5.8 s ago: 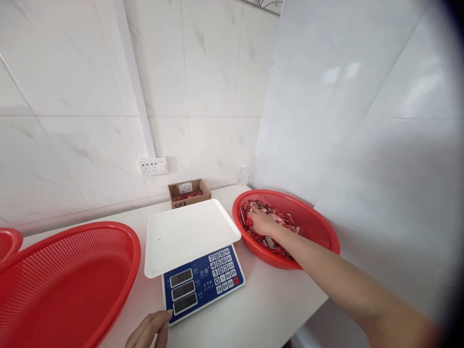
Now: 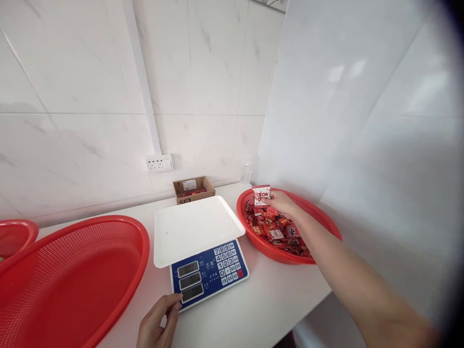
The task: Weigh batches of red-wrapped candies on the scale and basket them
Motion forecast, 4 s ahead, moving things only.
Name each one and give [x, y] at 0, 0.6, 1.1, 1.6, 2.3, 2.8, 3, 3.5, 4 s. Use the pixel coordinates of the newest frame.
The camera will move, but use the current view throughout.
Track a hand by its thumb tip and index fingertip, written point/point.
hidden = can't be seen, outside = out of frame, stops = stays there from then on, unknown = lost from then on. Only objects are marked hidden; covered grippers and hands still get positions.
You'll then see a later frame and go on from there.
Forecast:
white packet with red lettering: [262, 195] [189, 211] [187, 228] stops
red packet with white label: hidden hidden [221, 208] [218, 201] [216, 208] [211, 235] [210, 236] hidden hidden
left hand: [180, 307]/[182, 301] [172, 304]/[179, 301] [154, 292]/[159, 283] [153, 291]/[150, 273] [163, 295]/[166, 285] [167, 295]/[172, 290] [168, 295]/[174, 291] stops
right hand: [259, 201]/[257, 199] [204, 214]/[205, 213] [220, 212]/[215, 205] [218, 213]/[213, 205] [219, 214]/[210, 202] [215, 240]/[208, 239] [215, 238]/[207, 238] [195, 248]/[189, 237] [189, 241]/[186, 228]

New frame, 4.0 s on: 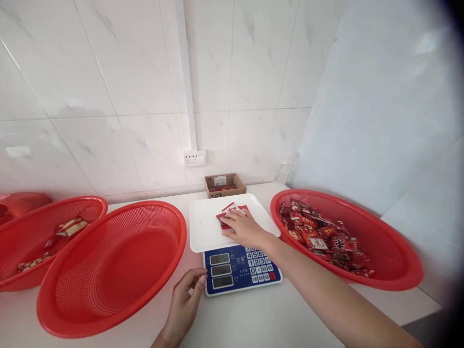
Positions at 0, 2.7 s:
right hand: [222, 232]/[219, 220] [315, 213]/[317, 218]

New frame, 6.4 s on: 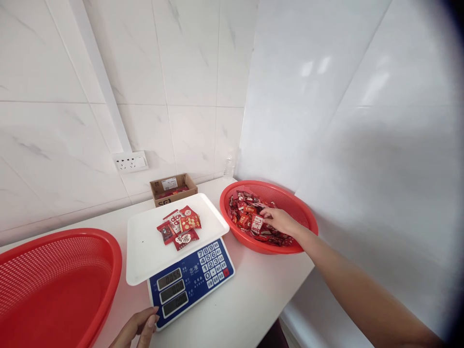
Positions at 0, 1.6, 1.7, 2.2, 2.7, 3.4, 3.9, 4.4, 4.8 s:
red packet with gold print: [191, 222] [191, 222] [191, 222] [191, 222] [188, 219] [185, 214] [205, 218] [209, 207] hidden
small red candy: hidden [252, 223] [236, 226] [153, 266] stops
slim red and white candy: hidden [259, 209] [247, 208] [184, 225] hidden hidden [174, 230] stops
right hand: [263, 219]/[258, 217] [253, 207]/[253, 211] [241, 206]/[242, 210] [201, 220]/[197, 219] [175, 238]/[176, 220] [186, 217]/[181, 214] [204, 215]/[201, 220] [210, 204]/[207, 203] unknown

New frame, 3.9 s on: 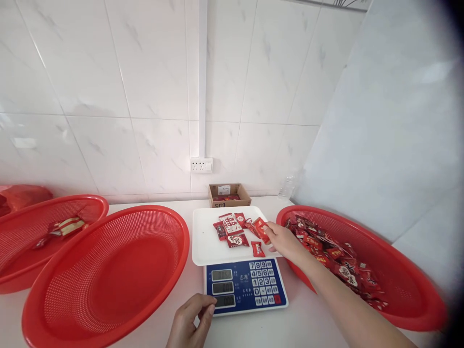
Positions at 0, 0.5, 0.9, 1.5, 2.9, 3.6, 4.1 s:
red packet with gold print: [262, 229] [268, 220] hidden hidden hidden hidden hidden
small red candy: hidden hidden hidden hidden [337, 259] [267, 225] hidden
left hand: [213, 305]/[217, 306] [211, 303]/[215, 303] [214, 306]/[218, 306] [212, 303]/[215, 304] [213, 305]/[213, 297] [213, 302]/[217, 303] [210, 303]/[215, 304]
right hand: [263, 226]/[258, 230] [271, 217]/[265, 215] unknown

